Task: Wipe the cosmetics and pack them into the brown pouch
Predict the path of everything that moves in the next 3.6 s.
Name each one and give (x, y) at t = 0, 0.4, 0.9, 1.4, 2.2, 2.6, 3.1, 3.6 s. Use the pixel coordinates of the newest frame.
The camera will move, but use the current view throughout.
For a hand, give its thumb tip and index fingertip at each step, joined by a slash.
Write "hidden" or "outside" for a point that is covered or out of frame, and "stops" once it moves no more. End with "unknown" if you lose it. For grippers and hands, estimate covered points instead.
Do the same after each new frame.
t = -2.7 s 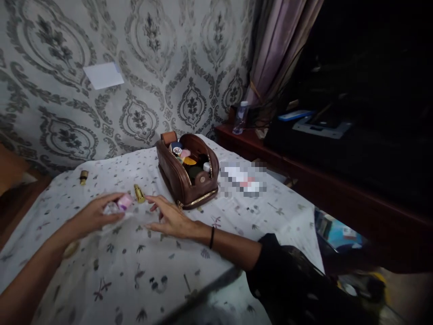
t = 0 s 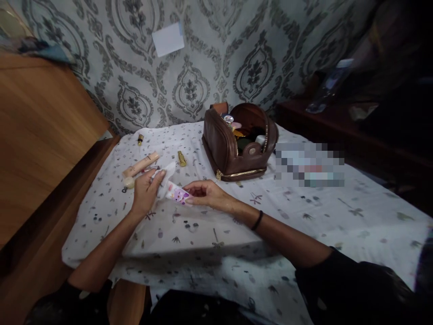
white wipe: (164, 179) (168, 170) (189, 193) (187, 178) (216, 170) (205, 177) (208, 181) (210, 179)
pink and white tube: (177, 193) (184, 183) (202, 171) (216, 169) (270, 97) (254, 90) (223, 110) (218, 115)
left hand: (164, 170)/(155, 185) (171, 163)/(173, 169) (191, 183)/(193, 182) (195, 170)/(195, 165) (220, 156)/(218, 173) (207, 165)/(206, 179) (210, 170)/(209, 183) (210, 169)/(208, 181)
right hand: (186, 202)/(181, 194) (184, 202)/(187, 194) (188, 192)/(193, 181) (205, 177)/(209, 174) (266, 112)/(260, 114) (254, 88)/(255, 82) (223, 113)/(220, 107) (225, 113)/(221, 117)

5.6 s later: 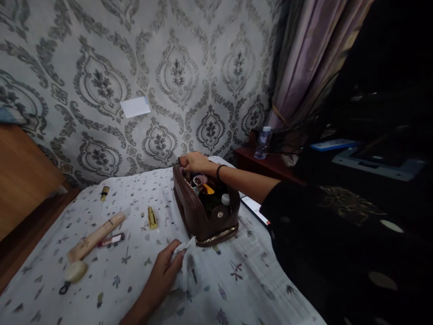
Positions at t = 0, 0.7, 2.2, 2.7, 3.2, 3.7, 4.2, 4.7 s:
white wipe: (187, 264) (186, 261) hidden hidden (129, 272) (147, 254) (141, 248) (152, 258)
small dark bottle with gold cap: (104, 193) (104, 193) (104, 193) (121, 223) (147, 269) (160, 259) (154, 257) (163, 245)
left hand: (184, 248)/(183, 261) (187, 252)/(184, 264) (112, 192)/(105, 197) unknown
right hand: (184, 172)/(185, 168) (180, 174)/(182, 172) (158, 263)/(149, 263) (157, 264)/(149, 260) (145, 280)/(148, 270) (148, 271)/(153, 260) (152, 271)/(153, 259) (154, 256)/(156, 247)

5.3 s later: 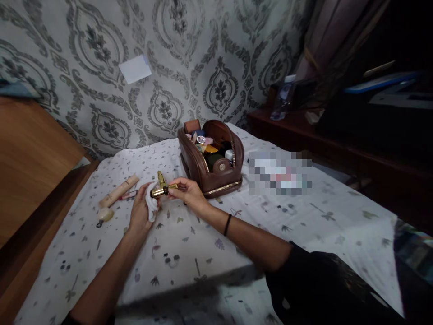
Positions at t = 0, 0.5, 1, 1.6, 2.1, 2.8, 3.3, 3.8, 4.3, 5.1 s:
white wipe: (151, 203) (157, 199) (162, 206) (155, 213) (155, 212) (158, 211) hidden hidden hidden hidden
small dark bottle with gold cap: (163, 190) (170, 195) (169, 199) (168, 200) (166, 196) (170, 207) (247, 145) (237, 131) (209, 150) (208, 154)
left hand: (157, 189)/(153, 184) (169, 198)/(161, 189) (165, 198)/(164, 206) (162, 190)/(158, 208) (157, 186)/(163, 203) (154, 190)/(159, 199) (203, 164)/(204, 158) (200, 166)/(205, 161) (198, 168)/(206, 157) (199, 170)/(203, 153)
right hand: (166, 191)/(169, 188) (166, 190)/(173, 195) (163, 194)/(173, 200) (160, 206)/(165, 201) (159, 209)/(162, 202) (165, 215)/(166, 211) (240, 149)/(239, 139) (231, 138)/(232, 128) (211, 157)/(203, 153) (210, 159)/(204, 153)

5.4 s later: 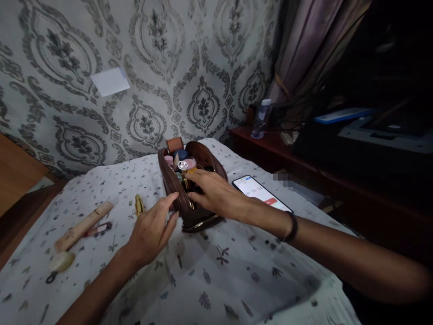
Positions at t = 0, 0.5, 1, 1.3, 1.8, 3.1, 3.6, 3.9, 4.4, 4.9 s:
white wipe: hidden hidden (126, 261) (126, 271) (125, 276) (138, 225) (143, 212) (127, 231) (122, 252) (124, 258)
slim gold bottle: (139, 206) (139, 206) (139, 206) (139, 206) (139, 206) (138, 202) (138, 213) (138, 220) (137, 233) (135, 232)
left hand: (175, 213)/(180, 194) (165, 237)/(172, 217) (133, 253)/(139, 235) (129, 254)/(136, 242) (128, 251)/(135, 243) (128, 211)/(133, 200) (141, 208)/(141, 197) (126, 206)/(126, 212) (130, 225)/(130, 223) (134, 231)/(134, 234)
right hand: (189, 192)/(184, 187) (194, 188)/(186, 187) (185, 192)/(185, 193) (186, 186)/(182, 180) (187, 184)/(185, 184) (146, 229)/(141, 219) (148, 228)/(143, 215) (131, 244)/(131, 226) (132, 251)/(128, 245) (128, 249)/(128, 246)

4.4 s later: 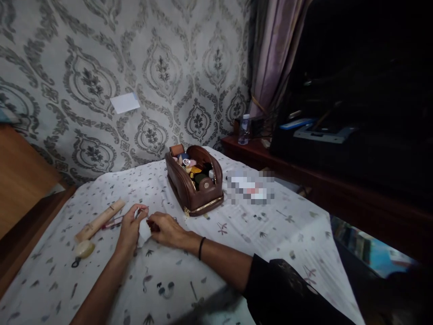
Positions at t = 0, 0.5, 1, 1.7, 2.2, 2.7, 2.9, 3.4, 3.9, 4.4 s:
slim gold bottle: (150, 223) (150, 221) (156, 211) (147, 218) (150, 215) (156, 212) (154, 213) (156, 210) (157, 209) (145, 217)
left hand: (149, 209)/(147, 210) (153, 214)/(151, 219) (148, 209)/(152, 212) (133, 206)/(137, 221) (141, 208)/(142, 220) (155, 216)/(153, 214) (148, 211)/(148, 220) (153, 215)/(151, 208) (151, 214)/(151, 209) (133, 206)/(134, 218)
right hand: (149, 234)/(146, 229) (148, 228)/(148, 225) (151, 210)/(157, 207) (146, 217)/(152, 217) (150, 209)/(156, 215) (155, 203)/(160, 211) (152, 207)/(157, 212) (157, 202)/(162, 209) (156, 203)/(162, 209) (148, 213)/(155, 215)

